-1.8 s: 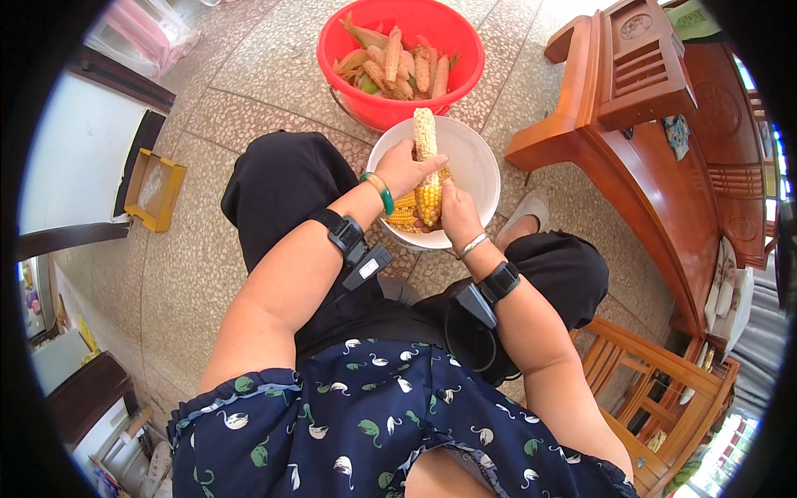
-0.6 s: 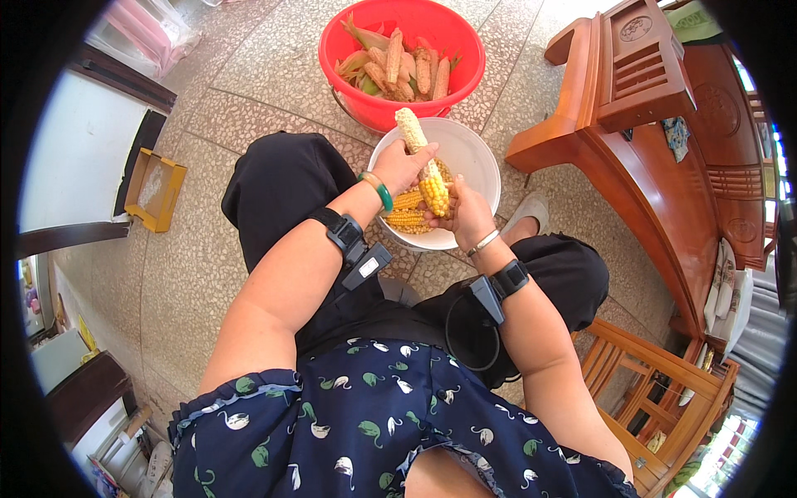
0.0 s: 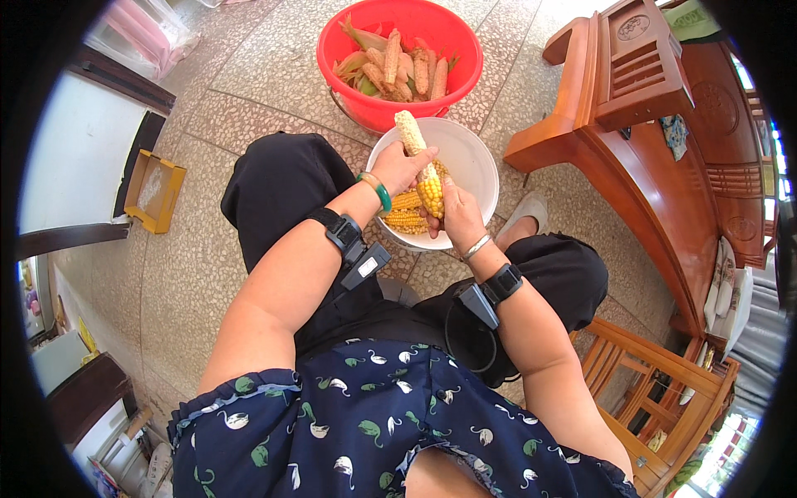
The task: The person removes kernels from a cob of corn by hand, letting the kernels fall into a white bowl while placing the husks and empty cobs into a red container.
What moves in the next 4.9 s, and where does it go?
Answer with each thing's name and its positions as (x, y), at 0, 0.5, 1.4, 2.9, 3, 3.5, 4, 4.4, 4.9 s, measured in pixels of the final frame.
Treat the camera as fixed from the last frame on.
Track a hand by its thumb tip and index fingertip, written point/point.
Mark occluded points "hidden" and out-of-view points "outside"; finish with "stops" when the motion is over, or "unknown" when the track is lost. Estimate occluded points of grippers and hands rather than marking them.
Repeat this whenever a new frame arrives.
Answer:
left hand: (436, 151)/(419, 160) (434, 147)/(422, 158) (432, 144)/(422, 156) (425, 143)/(415, 141) (425, 144)/(413, 140) (430, 143)/(418, 144) (437, 154)/(415, 152) stops
right hand: (448, 178)/(426, 197) (460, 174)/(433, 188) (451, 178)/(432, 191) (435, 194)/(420, 201) (434, 195)/(420, 201) (451, 186)/(438, 183) (440, 176)/(422, 195) (440, 177)/(424, 202) (439, 180)/(425, 207)

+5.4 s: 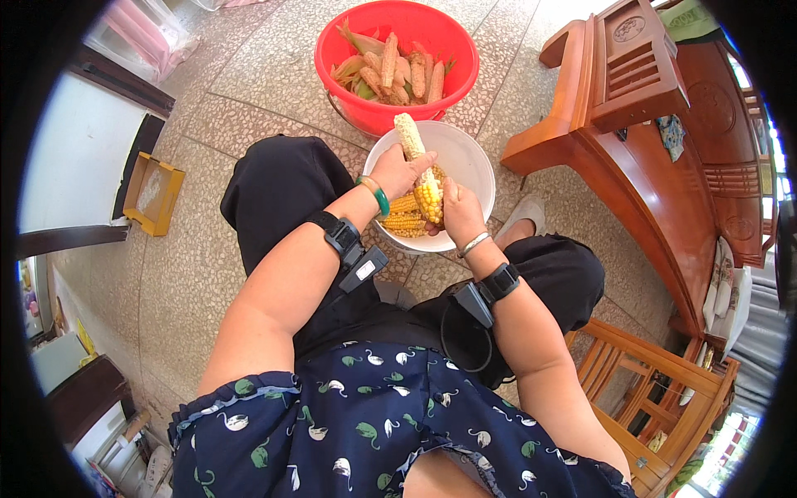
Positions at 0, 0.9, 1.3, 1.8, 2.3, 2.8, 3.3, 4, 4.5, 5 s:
left hand: (436, 157)/(419, 160) (432, 155)/(415, 160) (435, 157)/(419, 160) (439, 161)/(425, 164) (435, 163)/(419, 164) (432, 155)/(422, 164) (430, 153)/(420, 159) (422, 154)/(411, 152) (421, 158)/(409, 147) (424, 149)/(415, 155)
right hand: (447, 178)/(430, 197) (438, 191)/(425, 210) (449, 187)/(434, 202) (439, 183)/(421, 204) (442, 183)/(425, 208) (460, 176)/(440, 186) (445, 187)/(428, 191) (445, 195)/(426, 191) (430, 202)/(416, 199) (450, 197)/(436, 191)

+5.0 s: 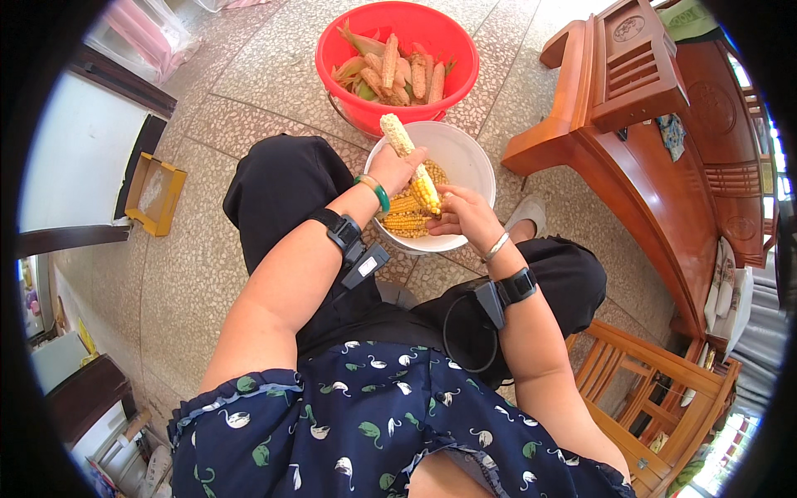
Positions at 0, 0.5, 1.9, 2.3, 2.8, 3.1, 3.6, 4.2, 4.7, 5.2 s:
right hand: (451, 197)/(437, 191) (434, 202)/(423, 202) (450, 194)/(435, 190) (438, 202)/(426, 215) (446, 202)/(431, 199) (446, 207)/(432, 203) (438, 212)/(430, 209) (432, 212)/(429, 214) (439, 207)/(427, 209) (429, 210)/(429, 216)

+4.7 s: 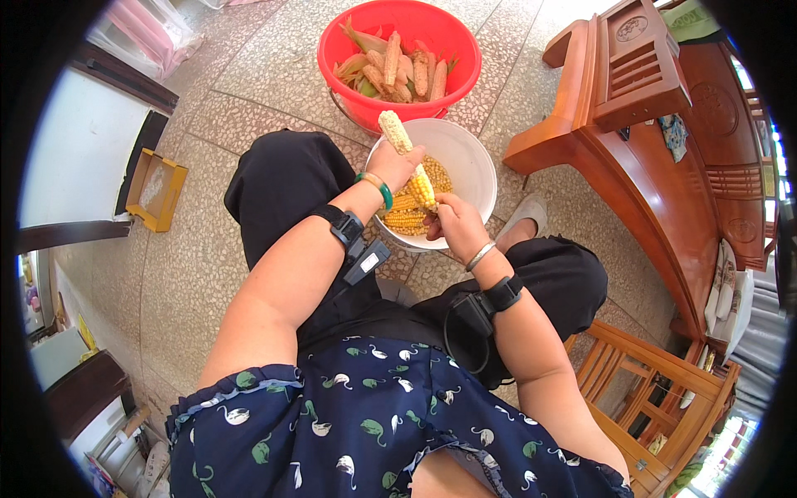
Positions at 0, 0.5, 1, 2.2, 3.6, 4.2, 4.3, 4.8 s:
right hand: (439, 205)/(427, 207) (429, 207)/(430, 213) (437, 203)/(429, 207) (428, 207)/(430, 205) (432, 188)/(422, 202) (436, 192)/(427, 205) stops

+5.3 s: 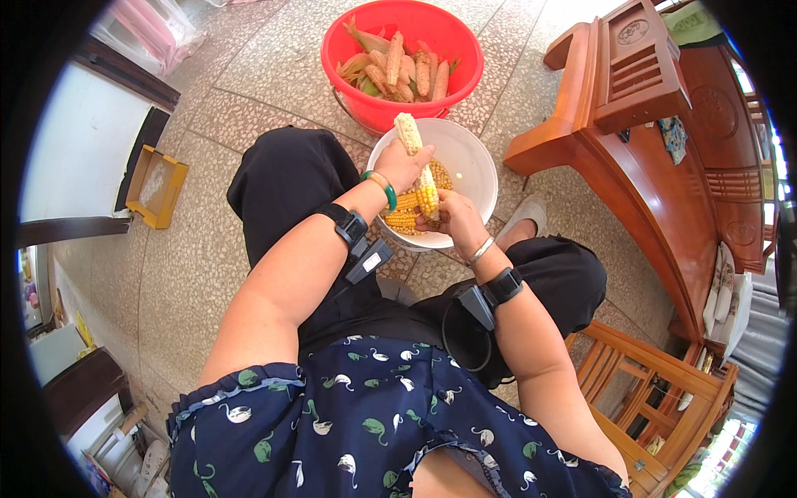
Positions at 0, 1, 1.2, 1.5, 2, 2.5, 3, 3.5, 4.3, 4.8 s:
right hand: (441, 198)/(422, 195) (437, 187)/(422, 202) (441, 188)/(429, 202) (452, 184)/(446, 180) (448, 185)/(434, 183) (433, 183)/(418, 204) (437, 184)/(421, 206) (452, 179)/(437, 191) (438, 190)/(431, 209) (459, 181)/(457, 184)

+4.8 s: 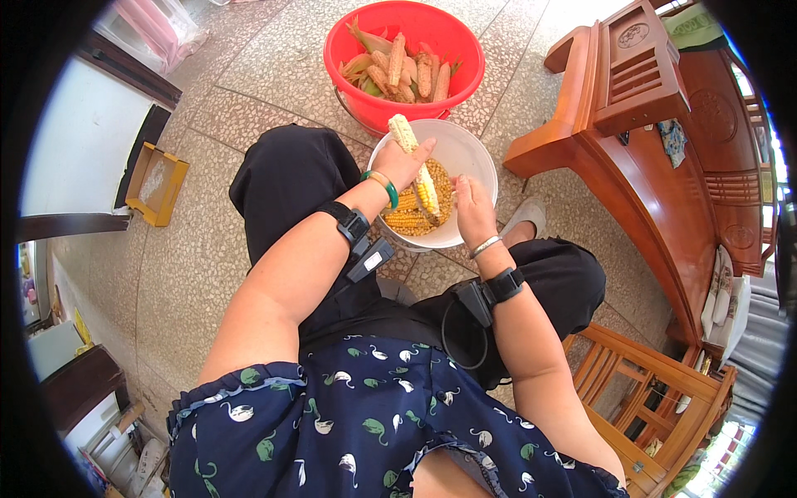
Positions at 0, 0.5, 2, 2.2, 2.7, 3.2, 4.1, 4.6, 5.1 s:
partly shelled corn cob: (416, 168) (413, 165) (418, 172) (420, 172) (419, 170) (420, 173) (423, 172) (421, 170) (454, 161)
left hand: (429, 144)/(413, 146) (427, 145)/(408, 159) (432, 152)/(412, 157) (434, 153)/(417, 160) (428, 152)/(415, 149) (440, 150)/(417, 160) (432, 156)/(414, 152) (432, 150)/(426, 152) (423, 147)/(417, 170)
right hand: (460, 181)/(457, 185) (438, 192)/(434, 204) (439, 183)/(429, 204) (444, 182)/(434, 206) (458, 178)/(450, 181) (438, 183)/(421, 198) (442, 183)/(427, 204) (457, 182)/(454, 179) (464, 188)/(448, 192)

